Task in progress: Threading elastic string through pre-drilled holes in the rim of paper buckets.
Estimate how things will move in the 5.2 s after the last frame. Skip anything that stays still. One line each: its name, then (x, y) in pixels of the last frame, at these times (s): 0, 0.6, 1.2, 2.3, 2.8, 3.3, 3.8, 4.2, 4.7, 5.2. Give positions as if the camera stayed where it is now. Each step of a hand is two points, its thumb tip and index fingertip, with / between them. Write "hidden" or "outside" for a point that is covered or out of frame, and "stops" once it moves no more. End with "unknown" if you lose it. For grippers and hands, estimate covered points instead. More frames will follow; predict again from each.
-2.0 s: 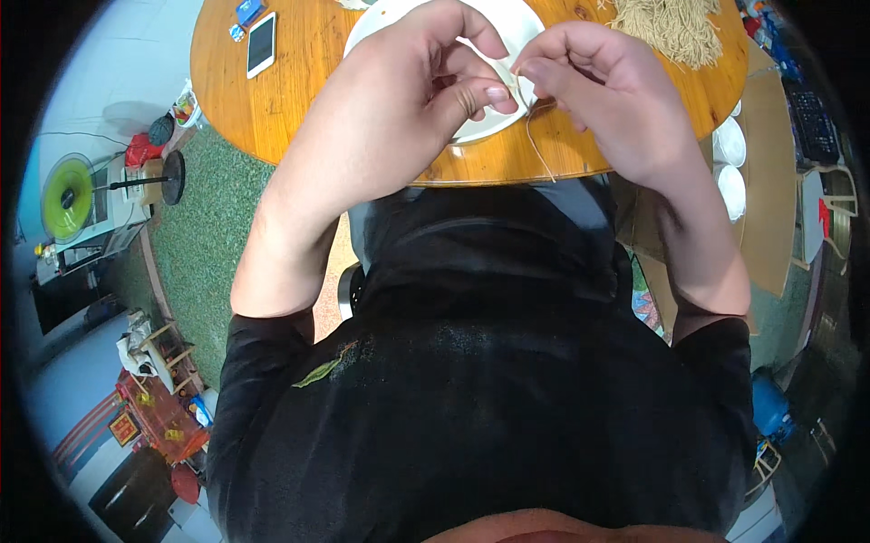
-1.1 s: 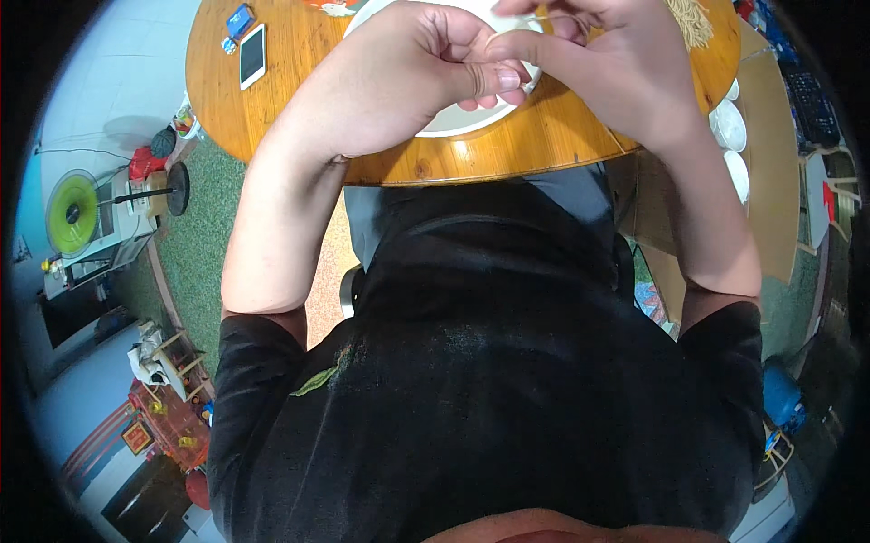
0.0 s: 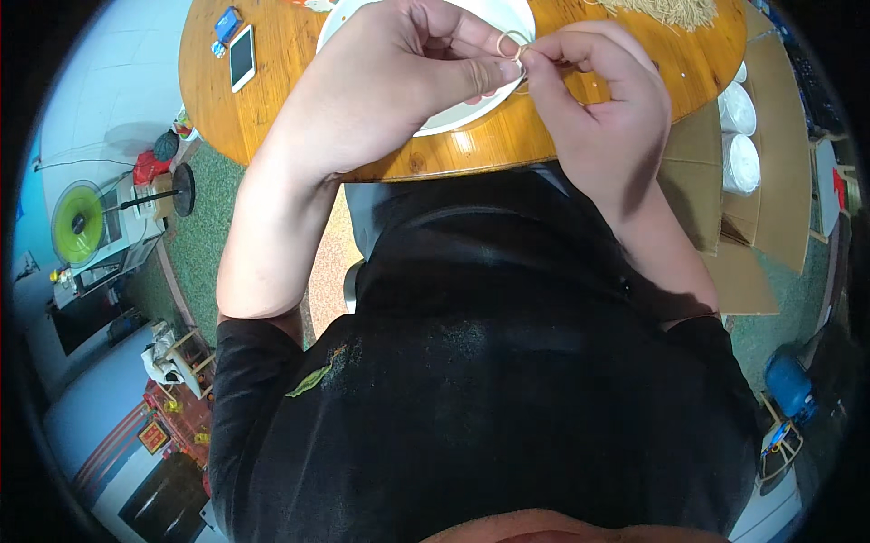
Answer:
orange paper bucket with white interior: (442, 75) (449, 78) (455, 80) (450, 79) (448, 81) (449, 53) (450, 51) (443, 45) stops
beige elastic string: (519, 52) (526, 67) (524, 59) (528, 66) (518, 62) (516, 71) (512, 73) (506, 68) (526, 41) (534, 44)
left hand: (512, 70)/(520, 70) (500, 67)/(506, 63) (496, 66)/(506, 61) (492, 56)/(505, 66) (493, 52)/(505, 58) (486, 39)/(485, 49) (490, 46)/(490, 54) (481, 59)/(478, 53) (490, 40)/(507, 36) (513, 54)/(526, 40)
right hand: (529, 59)/(543, 52) (555, 67)/(566, 51) (519, 72)/(532, 57) (529, 88)/(536, 77) (525, 81)/(527, 74) (548, 102)/(523, 110) (543, 91)/(532, 80) (520, 113)/(518, 103) (545, 55)/(526, 47) (547, 43)/(518, 47)

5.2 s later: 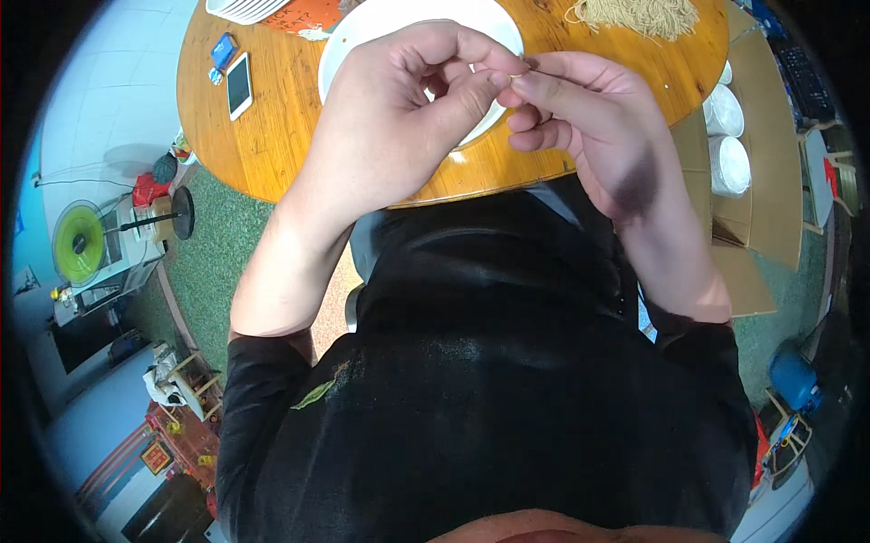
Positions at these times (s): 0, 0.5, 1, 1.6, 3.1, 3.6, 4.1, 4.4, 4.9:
orange paper bucket with white interior: (430, 75) (424, 81) (432, 97) (425, 115) (422, 113) (425, 132) (427, 120) (415, 107) (393, 75)
beige elastic string: (515, 76) (508, 73) (516, 70) (519, 85) (530, 102) (533, 111) (536, 118) (525, 138) (515, 156)
left hand: (495, 88)/(508, 72) (496, 80)/(480, 46) (512, 88)/(478, 42) (488, 107)/(494, 59) (500, 106)/(502, 69) (517, 109)/(513, 66) (486, 111)/(486, 71) (476, 128)/(478, 102) (428, 183)/(445, 145)
right hand: (528, 74)/(501, 79) (519, 75)/(501, 80) (502, 87)/(496, 98) (518, 87)/(498, 98) (533, 109)/(540, 100) (537, 118)/(544, 109) (564, 134)/(578, 124) (555, 132)/(564, 128) (484, 213)/(511, 149)

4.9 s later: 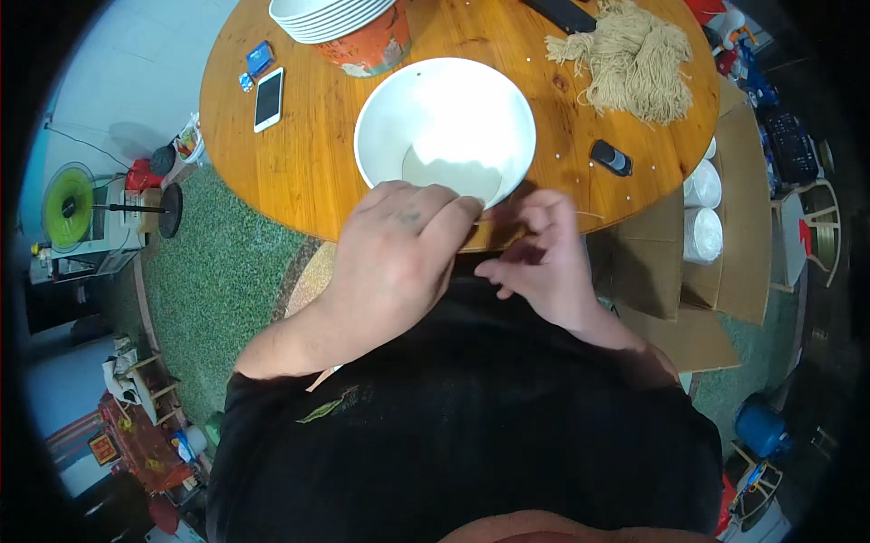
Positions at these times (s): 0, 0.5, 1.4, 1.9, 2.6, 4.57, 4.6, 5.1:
orange paper bucket with white interior: (446, 138) (353, 123) (322, 144) (317, 151) (317, 151) (366, 143) stops
beige elastic string: (523, 221) (445, 212) (391, 73) (404, 119) (405, 170) (416, 129) (416, 128) (423, 129)
left hand: (451, 234)/(474, 205) (298, 192)/(319, 179) (357, 205)/(353, 182) (421, 148)/(389, 134) (395, 225)/(385, 223) (375, 151)/(385, 137) stops
right hand: (487, 265)/(518, 213) (576, 253)/(571, 245) (452, 51)/(418, 46) (407, 78)/(379, 76) (423, 212)/(416, 207) (409, 161)/(418, 154) (410, 159)/(416, 152) (405, 166)/(414, 161)

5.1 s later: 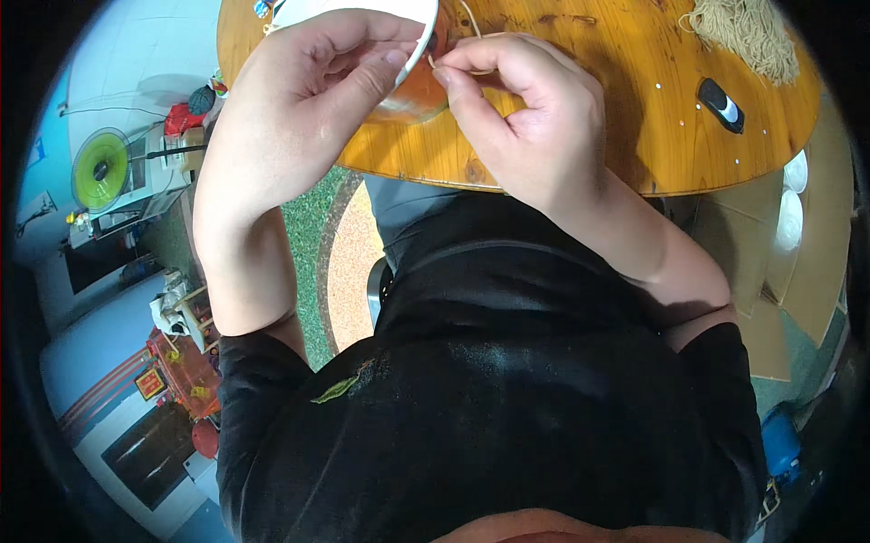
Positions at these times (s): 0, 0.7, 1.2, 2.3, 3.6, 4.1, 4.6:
orange paper bucket with white interior: (381, 41) (381, 56) (377, 53) (377, 58) (344, 44) (353, 46) (354, 54)
beige elastic string: (472, 24) (472, 30) (472, 60) (457, 47) (415, 35) (438, 24) (431, 39)
left hand: (395, 60)/(419, 41) (392, 44)/(396, 25) (418, 77)/(427, 53) (392, 69)/(402, 61) (384, 50)/(389, 37) (414, 52)/(420, 20) (401, 54)/(403, 42)
right hand: (447, 76)/(459, 67) (451, 83)/(463, 74) (474, 92)/(468, 77) (443, 73)/(443, 61) (431, 52)/(427, 31) (456, 37)/(455, 19) (456, 43)/(454, 32)

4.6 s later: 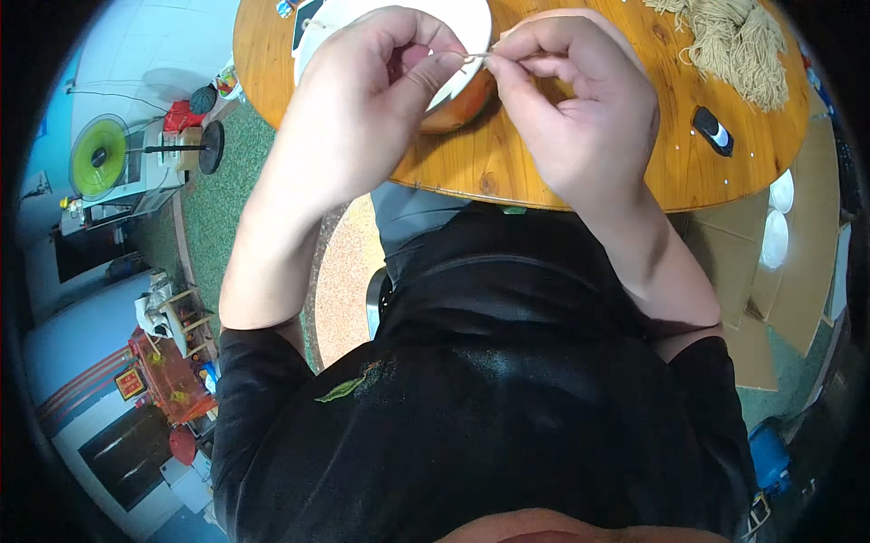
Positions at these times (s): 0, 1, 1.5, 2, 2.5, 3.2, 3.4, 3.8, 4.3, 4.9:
orange paper bucket with white interior: (415, 57) (411, 60) (417, 50) (416, 49) (409, 48) (405, 85) (416, 82) (421, 87) (422, 90) (414, 95)
beige elastic string: (478, 56) (458, 57) (448, 70) (437, 49) (440, 49) (522, 18) (551, 35) (559, 45) (531, 58) (521, 57)
left hand: (449, 65)/(451, 55) outside (421, 21)/outside (417, 13)/outside (400, 28)/outside (486, 82)/(506, 26) (496, 79)/(516, 32) (507, 91)/(503, 50) (506, 78)/(503, 53) (510, 58)/(515, 29)
right hand: (499, 62)/(502, 52) (490, 86)/(494, 87) (475, 95)/(482, 97) (457, 89)/(445, 73) (469, 47)/(462, 49) (528, 63)/(511, 70) (550, 66)/(527, 67) (553, 74)/(527, 71) (540, 91)/(537, 71) (533, 74)/(535, 64)

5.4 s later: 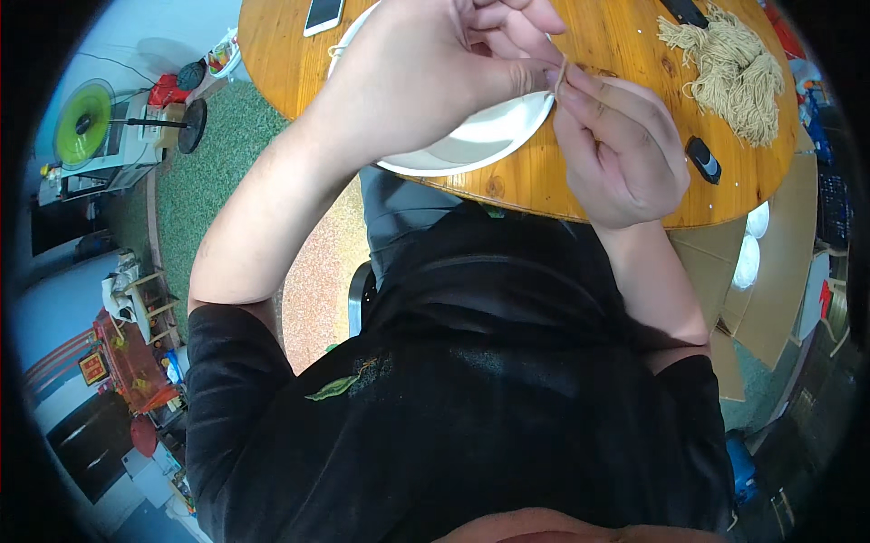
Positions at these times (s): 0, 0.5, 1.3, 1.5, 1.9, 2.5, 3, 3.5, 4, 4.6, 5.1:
orange paper bucket with white interior: (451, 95) (443, 92) (575, 207) (588, 236) hidden hidden hidden hidden hidden hidden hidden
beige elastic string: (560, 77) (546, 93) (717, 259) (736, 271) hidden hidden hidden hidden hidden hidden hidden
orange paper bucket with white interior: hidden hidden outside outside outside outside outside outside outside hidden (571, 33)
left hand: (556, 81)/(573, 49) (508, 91)/(524, 51) (302, 324)/(496, 264) (508, 287)/(579, 274) (518, 96)/(535, 26) (473, 103)/(459, 75) (460, 101)/(450, 77) (471, 39)/outside outside outside (419, 12)/outside
right hand: (554, 92)/(566, 84) (571, 112)/(577, 99) (678, 243)/(596, 124) (696, 255)/(604, 140) unknown

